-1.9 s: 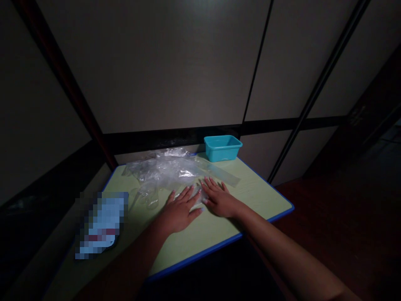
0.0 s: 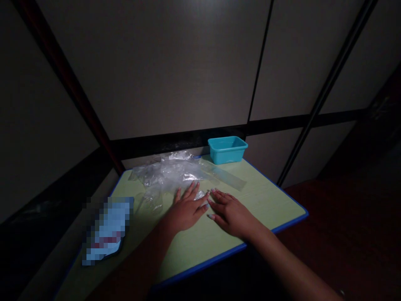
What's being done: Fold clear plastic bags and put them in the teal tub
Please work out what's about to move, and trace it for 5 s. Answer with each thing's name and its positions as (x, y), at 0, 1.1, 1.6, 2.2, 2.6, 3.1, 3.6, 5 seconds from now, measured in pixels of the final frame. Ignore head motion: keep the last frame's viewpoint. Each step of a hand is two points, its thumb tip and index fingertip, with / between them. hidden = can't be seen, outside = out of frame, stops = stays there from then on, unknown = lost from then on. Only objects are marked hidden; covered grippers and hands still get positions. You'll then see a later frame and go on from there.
left hand: (207, 206)/(209, 194) (199, 209)/(197, 191) (187, 197)/(184, 184) unknown
right hand: (212, 217)/(207, 200) (208, 216)/(203, 192) (201, 183)/(199, 169) (192, 201)/(191, 185) (193, 198)/(191, 183) (206, 185)/(203, 171) (203, 199)/(196, 184) (208, 179)/(208, 182)

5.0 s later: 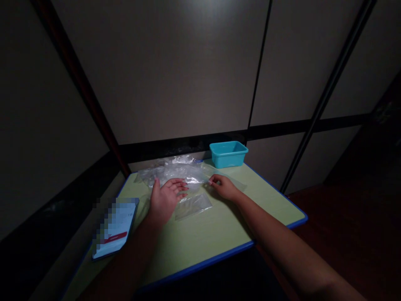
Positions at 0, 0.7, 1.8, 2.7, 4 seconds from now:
left hand: (163, 176)/(182, 182) (166, 178)/(165, 194) (203, 214)/(196, 197) (208, 208)/(201, 195) (208, 212)/(201, 196)
right hand: (209, 182)/(209, 184) (207, 182)/(210, 185) (207, 199)/(201, 186) (197, 206)/(196, 192) (198, 214)/(198, 190)

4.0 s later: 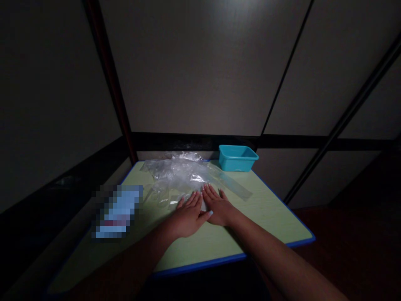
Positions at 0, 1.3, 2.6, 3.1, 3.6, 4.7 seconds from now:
left hand: (210, 212)/(204, 195) (213, 219)/(208, 196) (195, 207)/(195, 193) (189, 206)/(189, 191) (187, 207)/(185, 191) (187, 209)/(188, 192)
right hand: (199, 213)/(202, 189) (202, 207)/(198, 192) (206, 208)/(203, 191) stops

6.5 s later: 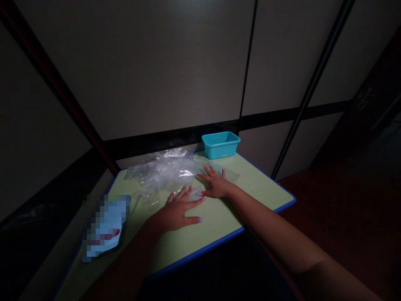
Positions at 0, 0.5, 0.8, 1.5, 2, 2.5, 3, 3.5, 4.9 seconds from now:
left hand: (200, 222)/(203, 199) (201, 223)/(203, 199) (201, 222)/(203, 200) (201, 223)/(203, 199) (197, 206)/(196, 185) (130, 173)/(160, 162) (137, 169)/(166, 160) (157, 171)/(172, 164) (157, 174)/(183, 173)
right hand: (200, 196)/(197, 174) (199, 188)/(199, 172) (197, 185)/(198, 170) (196, 195)/(195, 174) (199, 177)/(200, 167) (206, 167)/(206, 163) (206, 169)/(206, 166) (205, 170)/(206, 167) (212, 164)/(206, 167)

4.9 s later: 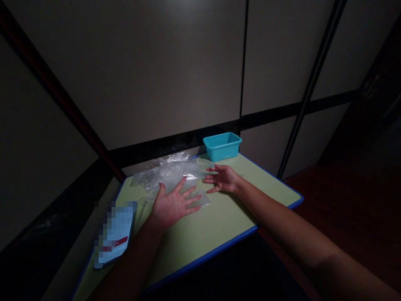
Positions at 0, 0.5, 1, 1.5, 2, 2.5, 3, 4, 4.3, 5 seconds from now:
small clear plastic bag: (196, 200) (196, 200) (196, 200) (196, 200) (196, 200) (196, 200) (196, 200) (192, 201) (189, 201) (187, 203)
left hand: (161, 180)/(186, 177) (168, 181)/(189, 180) (168, 181)/(190, 180) (169, 182)/(191, 180) (168, 181)/(191, 181) (169, 182)/(191, 181) (169, 182)/(192, 181) (168, 177)/(187, 178) (183, 182)/(186, 182) (192, 191)/(192, 195)
right hand: (214, 167)/(208, 170) (211, 168)/(206, 171) (211, 168)/(207, 172) (210, 169)/(205, 174) (208, 173)/(205, 174) (211, 172)/(208, 175) (206, 179)/(204, 182) (204, 190)/(204, 192) (203, 188)/(203, 189) (198, 185)/(201, 186)

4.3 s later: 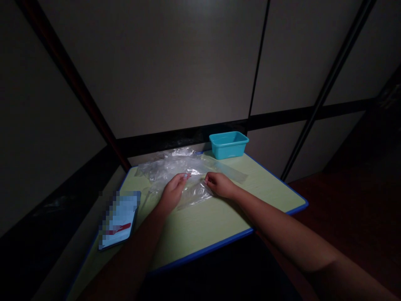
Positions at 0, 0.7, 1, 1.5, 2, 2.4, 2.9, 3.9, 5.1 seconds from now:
small clear plastic bag: (195, 193) (194, 195) (193, 192) (191, 187) (192, 185) (192, 187) (195, 187) (200, 204) (201, 209)
left hand: (188, 176)/(190, 176) (196, 185)/(196, 189) (195, 182)/(192, 185) (189, 176)/(188, 177) (190, 175)/(190, 176) (191, 176)/(191, 177) (196, 180)/(196, 181) (203, 193)/(203, 199) (205, 191)/(208, 192)

